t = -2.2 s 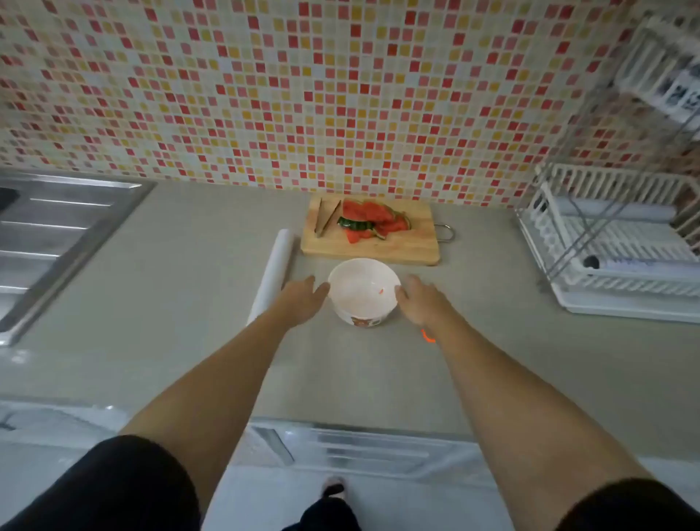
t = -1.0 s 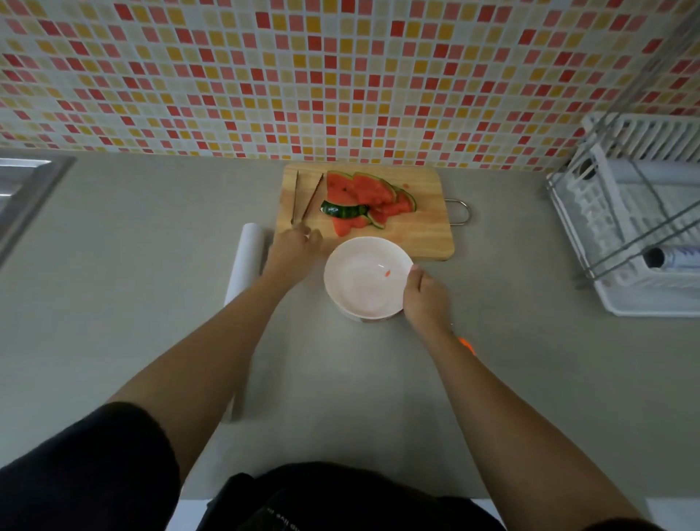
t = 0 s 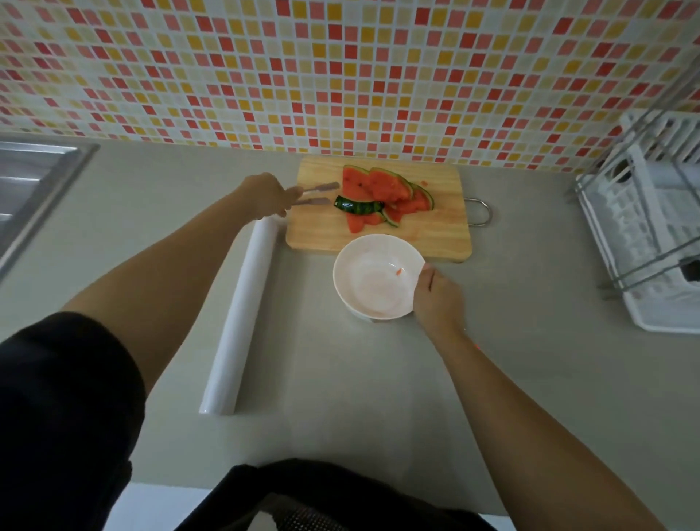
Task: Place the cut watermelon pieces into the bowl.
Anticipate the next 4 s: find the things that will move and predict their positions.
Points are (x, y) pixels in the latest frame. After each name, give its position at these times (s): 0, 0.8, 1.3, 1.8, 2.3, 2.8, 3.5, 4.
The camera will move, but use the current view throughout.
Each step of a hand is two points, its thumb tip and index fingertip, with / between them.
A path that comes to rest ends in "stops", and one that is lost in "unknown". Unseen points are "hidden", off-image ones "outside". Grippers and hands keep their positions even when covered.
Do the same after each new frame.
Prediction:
metal tongs: (311, 196) (327, 198) (317, 198) (352, 260) (341, 189) (363, 193) (358, 265) (324, 186)
watermelon slice with dark green rind: (358, 206) (363, 203) (355, 201) (381, 283) (369, 281) stops
large watermelon slice: (386, 185) (386, 185) (386, 185) (386, 185) (386, 185) (390, 184) (384, 280) (392, 272)
left hand: (302, 185)/(288, 211) (321, 192)/(312, 205) (308, 192)/(302, 207) (346, 248)/(330, 256) (333, 180)/(317, 196) (355, 191)/(342, 209) (350, 251)/(331, 259) (315, 180)/(297, 198)

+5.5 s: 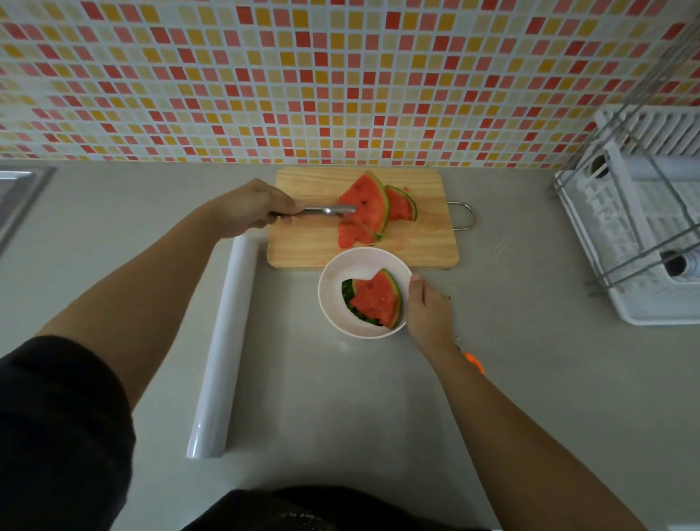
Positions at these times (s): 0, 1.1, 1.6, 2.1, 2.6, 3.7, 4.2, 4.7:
metal tongs: (320, 210) (326, 226) (317, 217) (350, 256) (337, 225) (327, 235) (357, 232) (372, 202)
large seeded watermelon slice: (364, 205) (361, 309) stops
notched watermelon slice: (353, 234) (361, 233) (367, 218) (381, 286) stops
small watermelon wedge: (378, 225) (378, 225) (378, 225) (378, 225) (378, 225) (351, 270) stops
left hand: (303, 210)/(293, 227) (318, 220)/(306, 232) (306, 217)/(302, 233) (342, 243)/(327, 254) (334, 218)/(322, 234) (325, 218)/(294, 219) (348, 208)/(316, 217) (367, 197)/(355, 216)

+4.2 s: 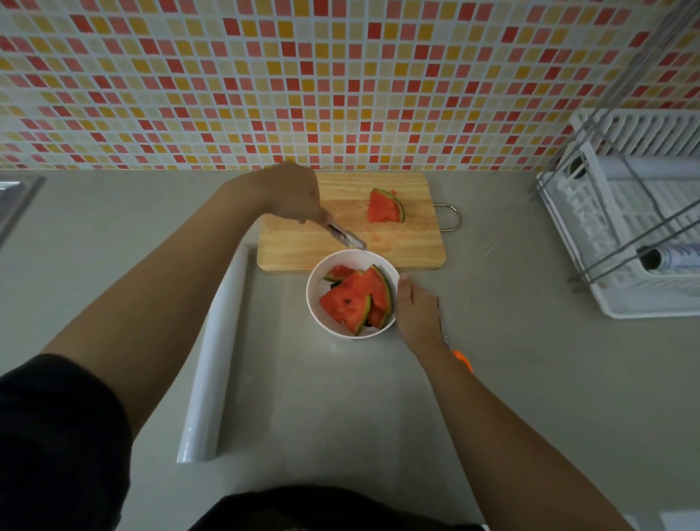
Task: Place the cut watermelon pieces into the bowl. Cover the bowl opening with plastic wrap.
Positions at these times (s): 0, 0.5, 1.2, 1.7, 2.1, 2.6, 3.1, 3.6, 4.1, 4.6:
white bowl: (353, 293) (355, 283) (353, 293) (350, 300) (350, 295) (347, 281) (350, 304) (344, 382) (336, 380) (353, 401)
metal tongs: (343, 234) (360, 203) (317, 233) (307, 278) (290, 206) (294, 200) (285, 235) stops
medium watermelon slice: (384, 207) (388, 204) (357, 244) (339, 291) (334, 309) stops
left hand: (335, 211)/(303, 220) (354, 201)/(343, 220) (302, 232)/(296, 247) (294, 258)/(278, 267) (283, 203)/(265, 225) (295, 220)/(283, 226) (310, 268)/(323, 290) (297, 312)/(308, 324) (214, 333)/(215, 350) (241, 323)/(250, 333)
right hand: (406, 276)/(397, 303) (405, 280)/(396, 298) (405, 276)/(399, 305) (407, 273)/(395, 302) (406, 273)/(397, 304) (405, 275)/(400, 306) (405, 275)/(394, 304) (406, 317)/(399, 354) (408, 317)/(395, 347) (392, 315)/(390, 309)

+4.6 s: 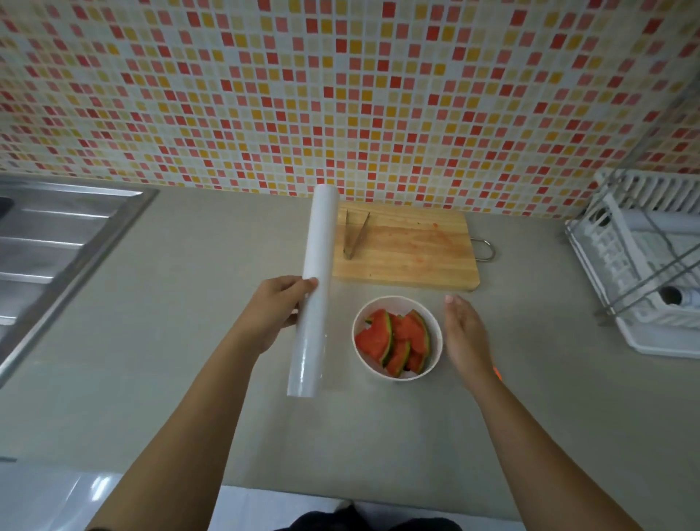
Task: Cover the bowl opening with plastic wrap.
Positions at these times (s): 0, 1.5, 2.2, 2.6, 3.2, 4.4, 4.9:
roll of plastic wrap: (314, 290) (420, 241) (406, 254) (414, 252) (411, 229) stops
left hand: (318, 278)/(324, 289) (431, 209)/(437, 210) (416, 227)/(421, 215) (422, 221)/(431, 220) (414, 196)/(433, 191) (418, 212)/(419, 202) (416, 215)/(421, 203)
right hand: (442, 293)/(439, 292) (516, 97)/(503, 101) (518, 113)/(507, 119) (475, 135)/(471, 136) (491, 126)/(467, 147) (500, 97)/(482, 101) (484, 128)/(436, 149)

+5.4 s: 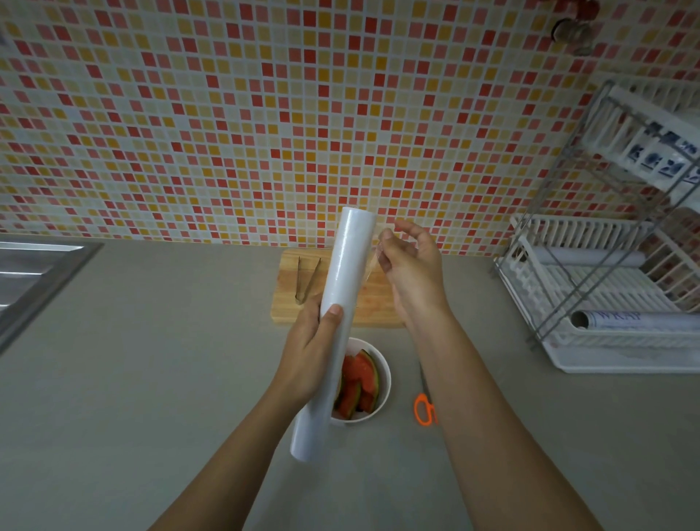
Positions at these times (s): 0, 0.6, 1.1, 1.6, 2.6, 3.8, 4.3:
roll of plastic wrap: (332, 330) (336, 326) (329, 305) (330, 282) (326, 237) (311, 216) (312, 205)
left hand: (337, 305)/(345, 296) (335, 295)/(344, 289) (327, 278)/(337, 277) (323, 258)/(333, 260) (313, 220)/(321, 223) (301, 198)/(310, 202) (304, 186)/(311, 189)
right hand: (384, 227)/(392, 220) (373, 240)/(365, 259) (365, 257)/(361, 274) (353, 266)/(355, 277) (339, 301)/(342, 308) (340, 310)/(345, 317) (334, 318)/(341, 321)

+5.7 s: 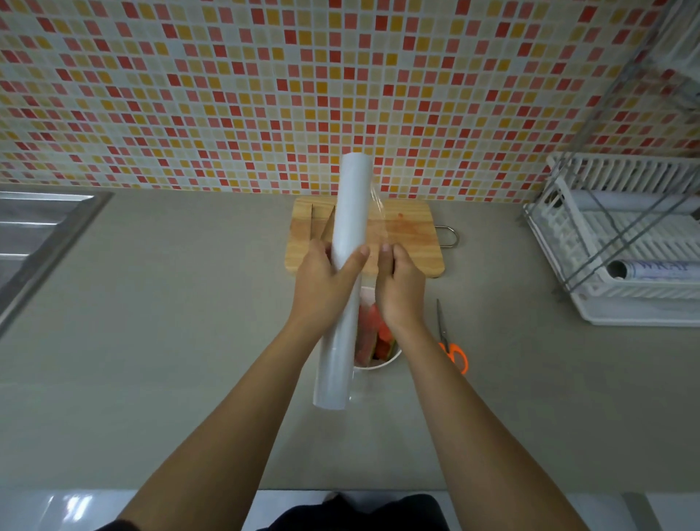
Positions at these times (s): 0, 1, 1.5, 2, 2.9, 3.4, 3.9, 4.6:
roll of plastic wrap: (345, 281) (347, 294) (361, 265) (363, 224) (381, 217) (377, 266) (369, 297) (359, 309)
left hand: (366, 245)/(342, 251) (355, 261)/(351, 279) (371, 241)/(364, 250) (373, 207)/(363, 216) (396, 211)/(369, 203) (398, 239)/(376, 254) (397, 282)/(359, 277) (373, 279)/(356, 278)
right hand: (386, 244)/(377, 267) (409, 269)/(400, 289) (409, 262)/(393, 276) (401, 248)/(371, 276) (424, 260)/(407, 260) (433, 291)/(420, 307) (419, 324)/(405, 320) (410, 328)/(397, 332)

